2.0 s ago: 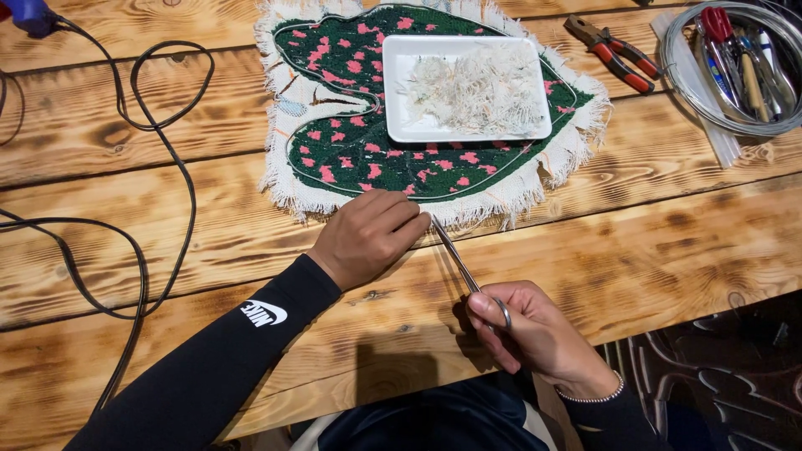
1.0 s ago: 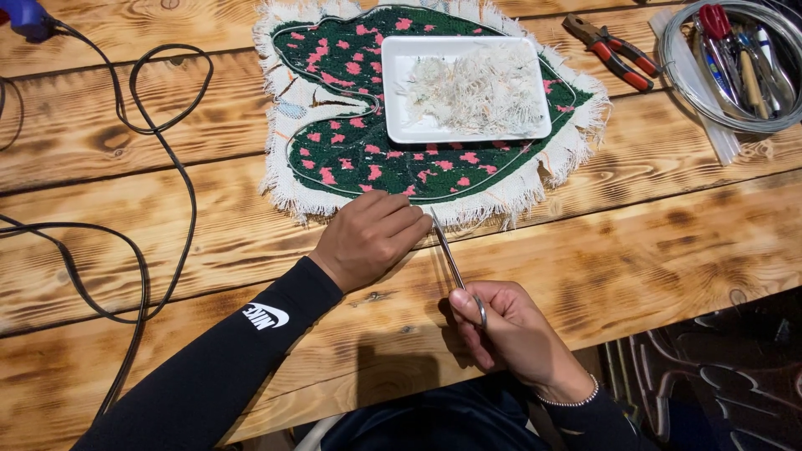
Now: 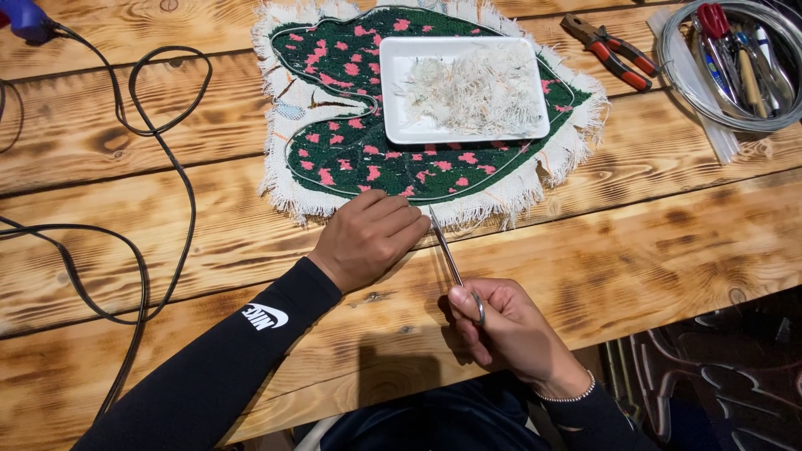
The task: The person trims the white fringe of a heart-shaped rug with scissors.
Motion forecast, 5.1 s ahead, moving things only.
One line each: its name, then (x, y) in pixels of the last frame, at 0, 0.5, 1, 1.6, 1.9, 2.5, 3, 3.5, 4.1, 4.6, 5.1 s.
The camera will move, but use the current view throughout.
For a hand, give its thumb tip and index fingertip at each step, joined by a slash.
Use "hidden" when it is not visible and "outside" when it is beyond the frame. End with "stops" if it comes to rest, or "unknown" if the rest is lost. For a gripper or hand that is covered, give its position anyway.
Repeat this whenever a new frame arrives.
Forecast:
left hand: (420, 233)/(423, 221) (422, 232)/(422, 220) (418, 233)/(421, 220) (400, 230)/(406, 212) (415, 236)/(419, 223) stops
right hand: (455, 285)/(473, 331) (454, 284)/(474, 329) (458, 284)/(475, 326) (471, 293)/(479, 333) (473, 303)/(479, 341) (467, 303)/(475, 341) (451, 299)/(467, 339) stops

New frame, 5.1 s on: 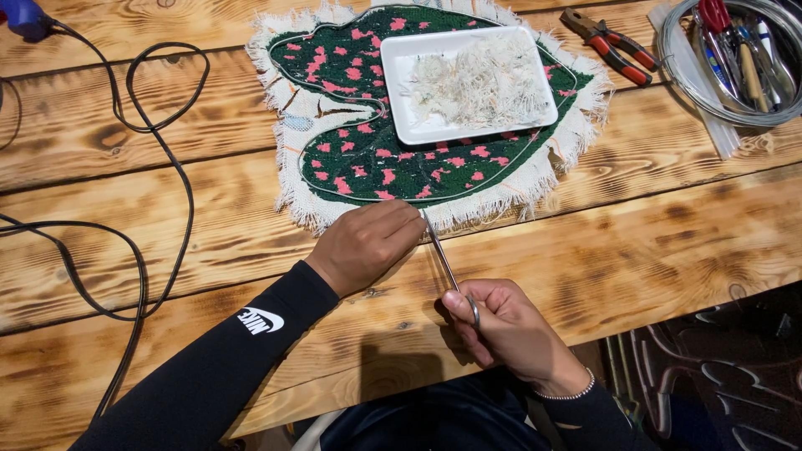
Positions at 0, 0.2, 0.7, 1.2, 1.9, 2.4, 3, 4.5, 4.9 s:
metal scissors: (451, 278) (451, 279) (451, 279) (441, 289) (437, 289) (430, 283) (425, 282) stops
left hand: (413, 238)/(417, 224) (413, 237)/(416, 224) (413, 239)/(416, 226) (381, 235)/(385, 218) (386, 239)/(387, 228) (387, 241)/(388, 227) (386, 236)/(392, 220) (392, 235)/(391, 222) (393, 235)/(392, 223)
right hand: (449, 290)/(465, 328) (450, 291)/(467, 330) (450, 293)/(468, 330) (445, 312)/(445, 347) (449, 312)/(436, 345) (438, 300)/(432, 334) (425, 302)/(433, 336) (419, 296)/(430, 333) (418, 295)/(427, 333)

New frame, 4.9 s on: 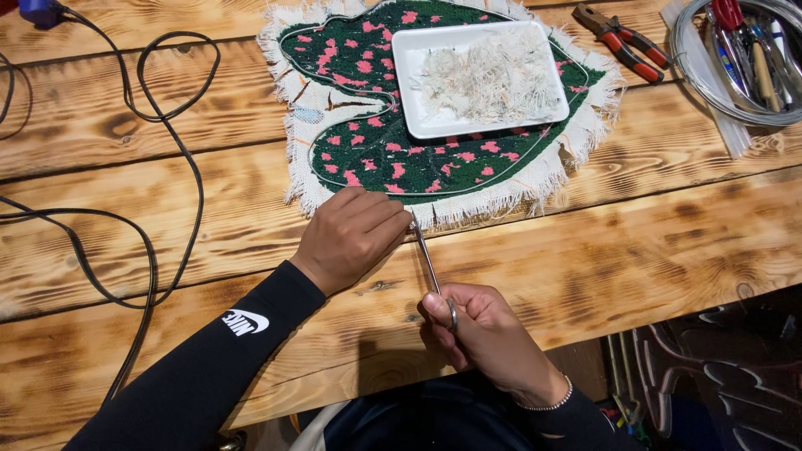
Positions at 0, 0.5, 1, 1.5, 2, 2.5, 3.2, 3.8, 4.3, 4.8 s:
metal scissors: (432, 277) (433, 276) (433, 274) (433, 275) (433, 276) (449, 282) (437, 285) stops
left hand: (404, 230)/(404, 219) (403, 230)/(403, 218) (402, 232)/(403, 218) (401, 231)/(401, 219) (402, 232)/(402, 218) (377, 231)/(385, 216) (397, 239)/(400, 225) stops
right hand: (429, 292)/(437, 330) (429, 292)/(443, 331) (432, 288)/(446, 335) (430, 290)/(447, 333) (430, 291)/(447, 331) (456, 302)/(456, 341) (441, 303)/(448, 343) (436, 301)/(449, 342) stops

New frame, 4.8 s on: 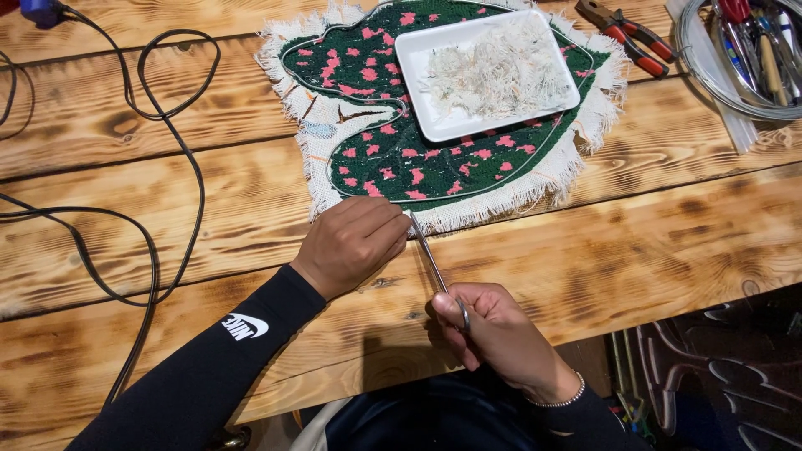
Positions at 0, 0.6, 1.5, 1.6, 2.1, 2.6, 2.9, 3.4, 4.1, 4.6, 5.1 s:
metal scissors: (439, 278) (441, 277) (420, 284) (418, 283) (421, 287) (415, 284) (411, 285) stops
left hand: (405, 235)/(402, 221) (404, 233)/(402, 222) (371, 241)/(371, 224) (372, 238)/(372, 223) (375, 236)/(374, 223) stops
right hand: (439, 291)/(455, 337) (441, 291)/(459, 336) (429, 301)/(436, 341) (427, 301)/(434, 340) (427, 305)/(438, 344) (415, 298)/(425, 336) (407, 302)/(423, 339) (412, 292)/(426, 332) (405, 294)/(427, 331) (402, 294)/(423, 330) (410, 292)/(425, 330)

